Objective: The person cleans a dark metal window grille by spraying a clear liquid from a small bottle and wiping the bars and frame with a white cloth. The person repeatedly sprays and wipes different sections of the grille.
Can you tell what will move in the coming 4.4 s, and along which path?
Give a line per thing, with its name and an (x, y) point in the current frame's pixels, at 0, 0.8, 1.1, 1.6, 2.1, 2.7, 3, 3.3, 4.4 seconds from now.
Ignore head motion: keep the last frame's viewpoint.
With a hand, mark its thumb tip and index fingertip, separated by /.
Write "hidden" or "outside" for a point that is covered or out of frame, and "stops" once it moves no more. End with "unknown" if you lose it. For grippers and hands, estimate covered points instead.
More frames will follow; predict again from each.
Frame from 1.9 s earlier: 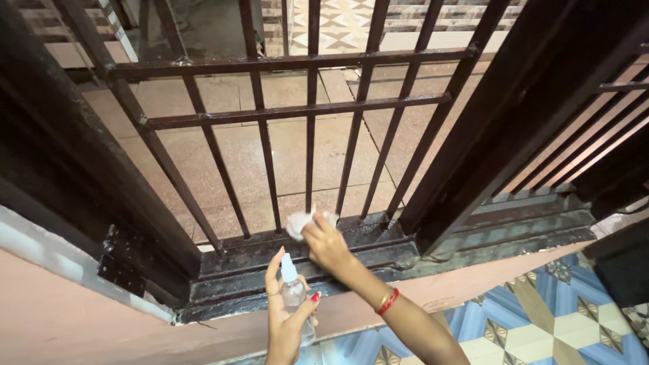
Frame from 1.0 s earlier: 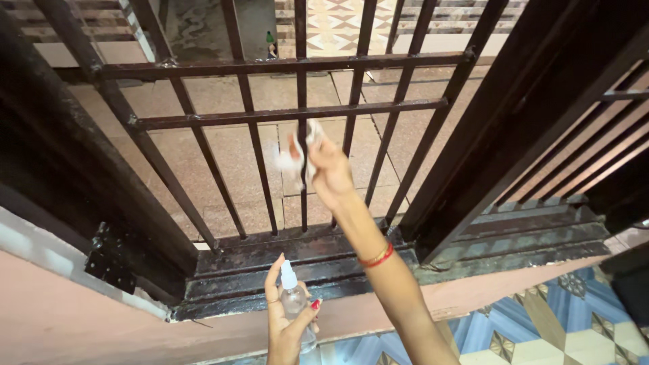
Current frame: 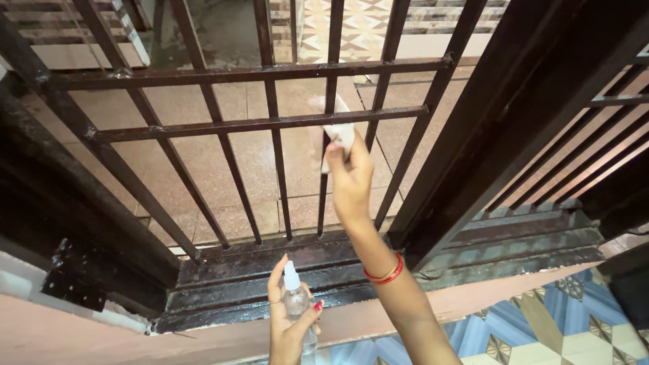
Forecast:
small clear spray bottle: (296, 301) (291, 302) (283, 304) (270, 302) (257, 308) (254, 316) (282, 315) (307, 315) (283, 300)
white cloth: (338, 127) (304, 163) (309, 234) (374, 154) (355, 172) (341, 235) (411, 198) (416, 139) (351, 248)
left hand: (319, 308)/(282, 261) (315, 306)/(275, 262) (307, 308)/(267, 264) (293, 309)/(261, 260) (279, 321)/(254, 264) (279, 325)/(249, 270) (304, 322)/(271, 269) (331, 322)/(294, 270) (306, 305)/(272, 259)
right hand: (333, 148)/(331, 130) (324, 184)/(308, 161) (323, 250)/(308, 230) (360, 167)/(369, 149) (361, 174)/(353, 168) (350, 255)/(345, 228) (397, 214)/(413, 190) (402, 142)/(414, 125) (356, 271)/(355, 239)

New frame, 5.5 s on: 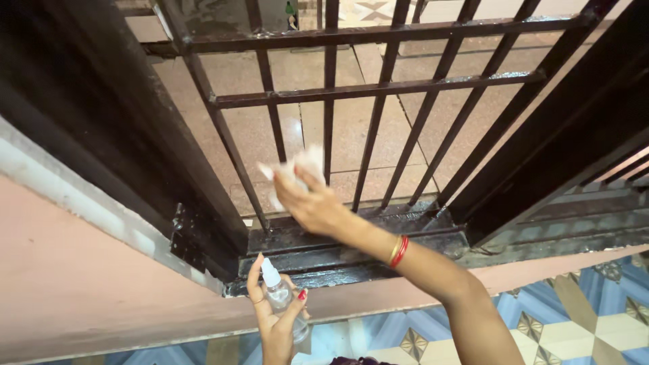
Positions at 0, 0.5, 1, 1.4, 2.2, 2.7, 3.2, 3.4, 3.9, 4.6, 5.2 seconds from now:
small clear spray bottle: (279, 295) (284, 293) (276, 305) (293, 313) (322, 297) (308, 298) (289, 300) (288, 298) (298, 290) (315, 277) (356, 272)
white cloth: (296, 172) (266, 166) (246, 189) (274, 239) (430, 227) (376, 216) (297, 208) (291, 213) (305, 221) (341, 209) (380, 210)
left hand: (305, 295)/(260, 259) (308, 292)/(265, 254) (301, 305)/(255, 267) (317, 313)/(275, 275) (347, 299)/(307, 259) (333, 300)/(290, 261) (313, 300)/(270, 265) (314, 299)/(270, 262) (322, 291)/(283, 253) (339, 277)/(300, 242) (379, 270)/(339, 239)
right hand: (288, 203)/(279, 183) (294, 192)/(268, 166) (262, 207)/(242, 185) (277, 264)/(271, 241) (425, 245)/(427, 221) (381, 237)/(382, 211) (288, 227)/(280, 205) (295, 240)/(281, 216) (309, 236)/(305, 208) (343, 227)/(336, 200) (379, 229)/(373, 201)

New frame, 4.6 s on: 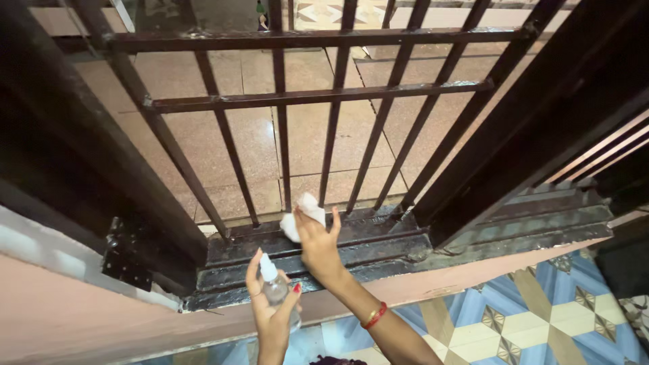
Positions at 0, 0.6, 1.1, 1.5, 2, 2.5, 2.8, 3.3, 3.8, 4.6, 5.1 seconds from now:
small clear spray bottle: (275, 290) (318, 282) (342, 279) (360, 281) (386, 283) (384, 287) (382, 290) (376, 291) (376, 288) (362, 307) (357, 314)
white cloth: (302, 217) (342, 217) (376, 215) (382, 219) (409, 207) (541, 142) (506, 91) (421, 193) (417, 213) (292, 248) (383, 236)
left hand: (299, 289)/(258, 253) (341, 279)/(301, 249) (366, 277)/(325, 245) (381, 279)/(340, 247) (406, 283)/(368, 249) (403, 286)/(362, 253) (404, 291)/(364, 256) (398, 293)/(358, 257) (398, 290)/(360, 253) (383, 303)/(337, 274) (377, 310)/(331, 281)
right hand: (305, 235)/(297, 208) (342, 236)/(335, 208) (383, 233)/(376, 206) (386, 241)/(377, 216) (405, 229)/(403, 207) (487, 172)/(500, 145) (482, 99)/(508, 81) (418, 195)/(423, 180) (415, 232)/(418, 207) (304, 279)/(290, 243) (380, 259)/(382, 228)

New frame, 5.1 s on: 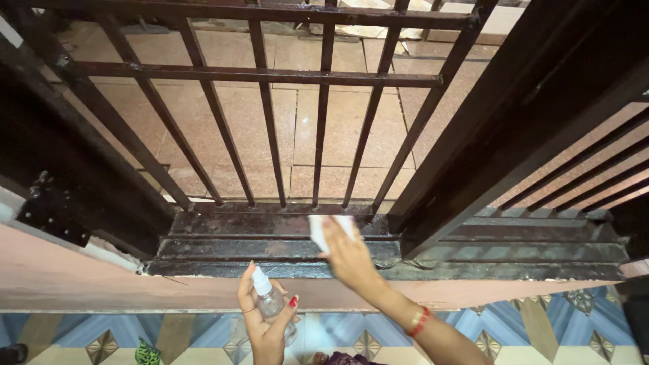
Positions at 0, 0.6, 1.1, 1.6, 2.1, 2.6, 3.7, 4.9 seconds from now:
small clear spray bottle: (271, 303) (249, 302) (205, 291) (160, 259) (162, 259) (177, 252) (173, 298) (255, 297)
white cloth: (329, 231) (274, 232) (206, 225) (198, 215) (183, 211) (321, 215) (163, 246) (361, 212)
left hand: (293, 302)/(251, 266) (272, 303)/(232, 268) (228, 289)/(193, 260) (179, 259)/(154, 229) (180, 263)/(157, 229) (195, 255)/(175, 223) (195, 294)/(159, 272) (277, 301)/(252, 267)
right hand: (323, 253)/(328, 222) (264, 257)/(268, 225) (205, 251)/(197, 223) (196, 229)/(201, 218) (182, 227)/(181, 206) (303, 216)/(310, 213) (164, 270)/(142, 248) (358, 228)/(362, 201)

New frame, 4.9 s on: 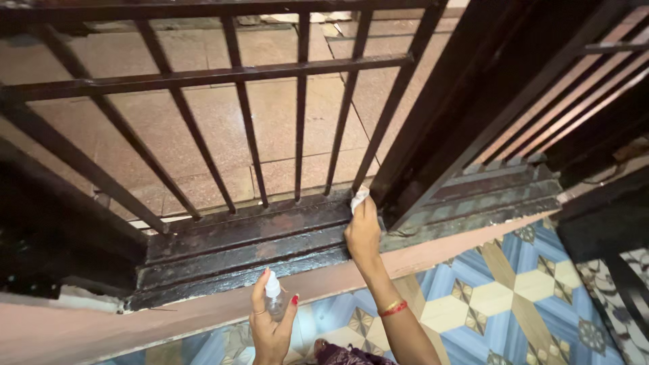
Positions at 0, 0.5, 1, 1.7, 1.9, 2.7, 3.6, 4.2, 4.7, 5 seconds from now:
small clear spray bottle: (275, 301) (249, 308) (169, 330) (149, 328) (145, 331) (111, 320) (122, 322) (317, 274) (257, 246) (219, 228)
white cloth: (359, 199) (296, 242) (141, 252) (147, 259) (43, 128) (82, 208) (126, 260) (299, 233) (239, 231) (152, 267)
left hand: (297, 300)/(266, 272) (273, 306)/(238, 280) (195, 318)/(150, 301) (178, 319)/(128, 302) (173, 322)/(124, 304) (148, 309)/(85, 294) (155, 311)/(101, 294) (304, 292)/(338, 267) (261, 250)/(289, 217) (204, 251)/(227, 207)
right hand: (357, 214)/(358, 188) (304, 261)/(290, 234) (174, 262)/(149, 246) (158, 243)/(148, 224) (86, 148)/(77, 119) (84, 235)/(83, 197) (134, 289)/(121, 269) (303, 257)/(296, 239) (244, 258)/(245, 239) (171, 295)/(153, 276)

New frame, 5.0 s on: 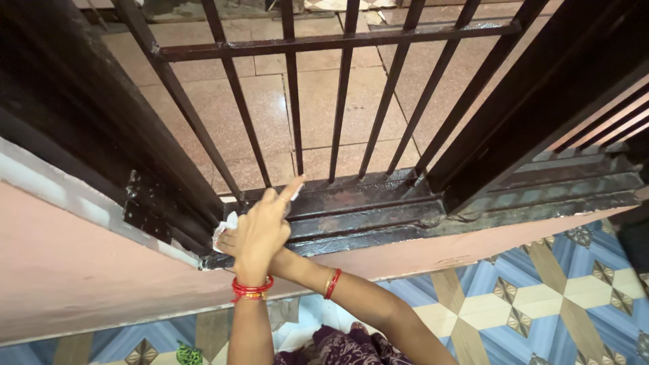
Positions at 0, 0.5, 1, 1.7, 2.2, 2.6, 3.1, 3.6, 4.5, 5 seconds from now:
small clear spray bottle: (293, 196) (378, 232) (302, 259) (293, 273) (324, 263) (308, 274) (321, 231) (320, 217) (333, 218) (358, 204)
white cloth: (224, 232) (400, 207) (301, 219) (379, 210) (348, 223) (231, 246) (362, 220) (368, 197) (403, 181) (385, 179)
left hand: (278, 216)/(301, 177) (360, 252)/(391, 216) (315, 266)/(296, 228) (308, 278)/(286, 240) (344, 271)/(319, 233) (327, 271)/(291, 243) (339, 232)/(311, 201) (338, 220)/(312, 190) (349, 219)/(325, 193) (375, 202)/(336, 177)
right hand: (240, 259)/(224, 240) (406, 230)/(396, 214) (310, 250)/(299, 235) (390, 228)/(376, 214) (359, 245)/(347, 233) (248, 263)/(230, 256) (383, 230)/(363, 227) (377, 212)/(365, 194) (418, 195)/(397, 175) (366, 202)/(355, 180)

